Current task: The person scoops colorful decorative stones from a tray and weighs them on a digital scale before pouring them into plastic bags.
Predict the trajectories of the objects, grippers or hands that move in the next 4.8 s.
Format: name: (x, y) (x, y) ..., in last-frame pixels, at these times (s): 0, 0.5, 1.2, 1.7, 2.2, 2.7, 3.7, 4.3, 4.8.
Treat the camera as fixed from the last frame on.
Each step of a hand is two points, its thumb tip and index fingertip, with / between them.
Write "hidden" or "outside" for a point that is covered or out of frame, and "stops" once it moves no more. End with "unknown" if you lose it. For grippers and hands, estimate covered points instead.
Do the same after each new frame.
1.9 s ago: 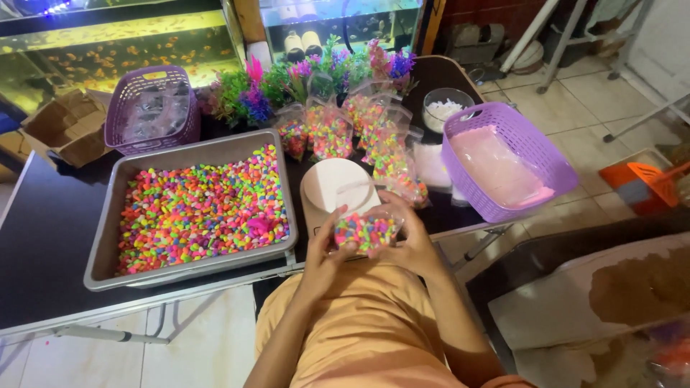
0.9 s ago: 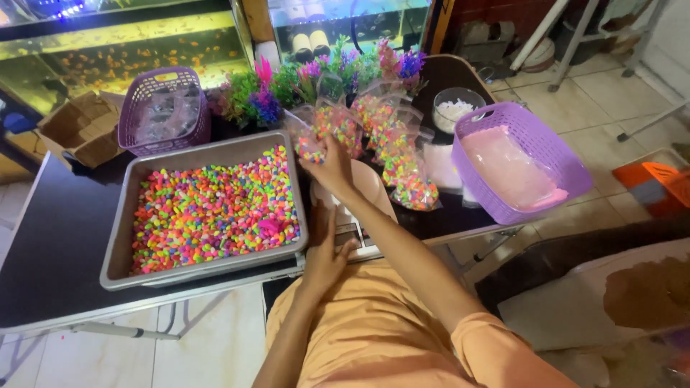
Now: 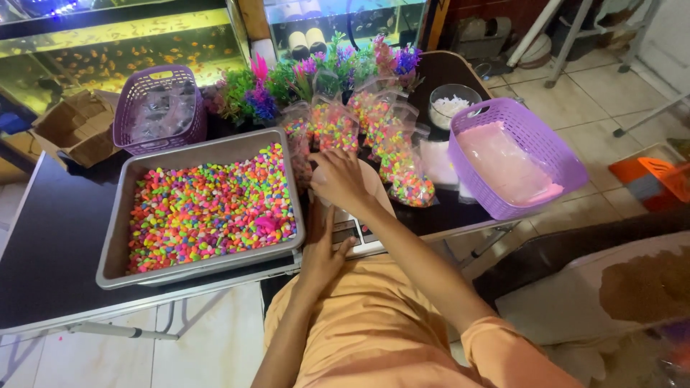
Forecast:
clear plastic zip bag: hidden hidden hidden (487, 148) (373, 242) (373, 235) (414, 211) (401, 226) (405, 249)
left hand: (356, 237)/(334, 199) (353, 241)/(337, 202) (349, 238)/(330, 201) (363, 250)/(348, 204) (354, 266)/(366, 223) (349, 243)/(361, 244) (357, 241)/(368, 256) (371, 249)/(380, 253) (366, 256)/(366, 258)
right hand: (314, 184)/(308, 158) (469, 202)/(471, 199) (514, 170)/(510, 155) (485, 165)/(480, 158) (379, 254)/(378, 244) (397, 249)/(416, 217) (433, 221)/(436, 216) (407, 222)/(418, 212) (409, 254)/(416, 222)

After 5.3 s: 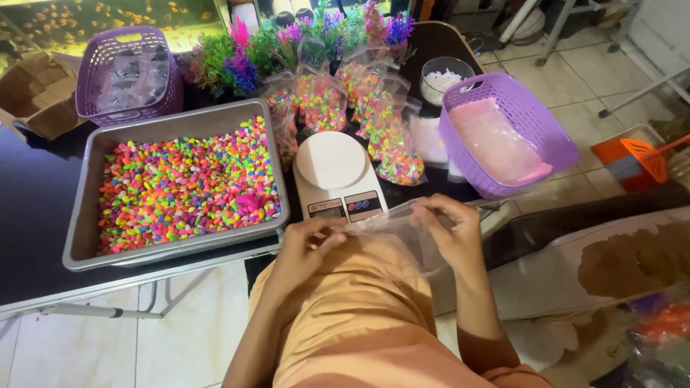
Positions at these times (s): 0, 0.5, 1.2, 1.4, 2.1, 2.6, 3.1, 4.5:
clear plastic zip bag: (397, 235) (357, 215) (369, 229) (370, 224) (338, 242) (336, 198) (310, 135) (320, 142)
left hand: (346, 236)/(349, 222) (324, 213)/(334, 215) (387, 269)/(371, 220) (361, 243)/(364, 229) (353, 301)/(347, 232) (335, 215)/(328, 205) (311, 146)/(315, 157) (342, 162)/(333, 162)
right hand: (411, 210)/(411, 209) (382, 243)/(383, 203) (379, 241)/(385, 213) (362, 258)/(369, 213) (344, 246)/(344, 238) (339, 188)/(325, 169) (229, 209)/(238, 187) (244, 202)/(233, 190)

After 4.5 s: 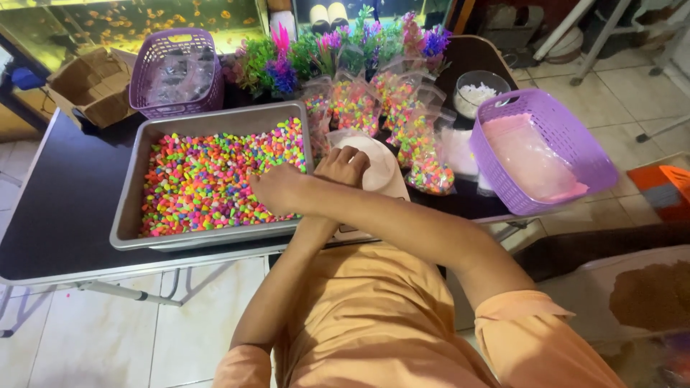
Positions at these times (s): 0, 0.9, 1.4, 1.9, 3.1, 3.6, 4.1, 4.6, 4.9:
clear plastic zip bag: (350, 147) (351, 148) (355, 151) (350, 144) (364, 158) (360, 152) (366, 158) (361, 160) (363, 166)
pink plastic scoop: hidden (217, 192) (233, 168) (251, 164) (363, 134) (345, 120) (284, 155) (257, 182) (238, 182)
left hand: (370, 167)/(361, 167) (366, 164)/(359, 166) (363, 165)/(355, 165) (360, 168)/(355, 166) (370, 164)/(365, 165) (368, 165)/(366, 167) (361, 172)/(358, 165) (369, 172)/(364, 161) (377, 181)/(365, 165)
right hand: (274, 199)/(263, 187) (230, 204)/(233, 190) (241, 174)/(238, 168) (257, 172)/(256, 163) (379, 141)/(381, 131) (359, 133)/(362, 119) (294, 150)/(294, 149) (274, 181)/(271, 175) (251, 184)/(244, 168)

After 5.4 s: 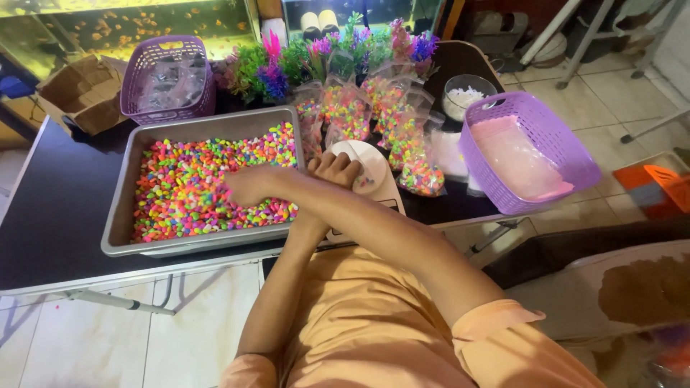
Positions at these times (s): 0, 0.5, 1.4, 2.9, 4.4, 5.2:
clear plastic zip bag: (359, 172) (360, 174) (361, 155) stops
pink plastic scoop: (219, 193) (200, 189) (250, 140) (360, 102) (241, 153) (225, 184)
left hand: (368, 182)/(351, 175) (367, 186)/(352, 176) (350, 175)/(348, 171) (351, 152)/(353, 151) (185, 200)/(185, 187) (210, 202)/(231, 183)
right hand: (227, 205)/(227, 185) (206, 198)/(219, 191) (268, 148)/(269, 141) (365, 128)/(372, 122) (266, 168)/(264, 159) (251, 199)/(255, 202)

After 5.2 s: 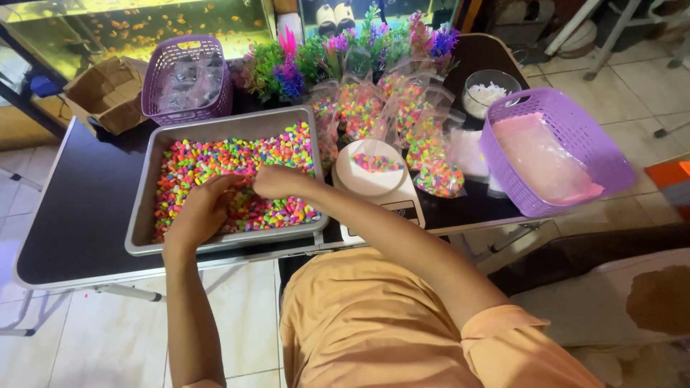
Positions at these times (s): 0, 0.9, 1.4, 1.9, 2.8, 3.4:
pink plastic scoop: (241, 181) (235, 175) (226, 173) (229, 171) (236, 172) (245, 169)
left hand: (227, 199)/(247, 180) (219, 176)/(226, 163) (217, 177)/(236, 170) (219, 178)/(225, 156) (236, 191)/(225, 158) (239, 199)/(230, 162)
right hand: (267, 196)/(270, 198) (240, 174)/(248, 188) (242, 170)/(244, 182) (239, 172)/(248, 186) (244, 180)/(239, 167) (245, 173)/(245, 163)

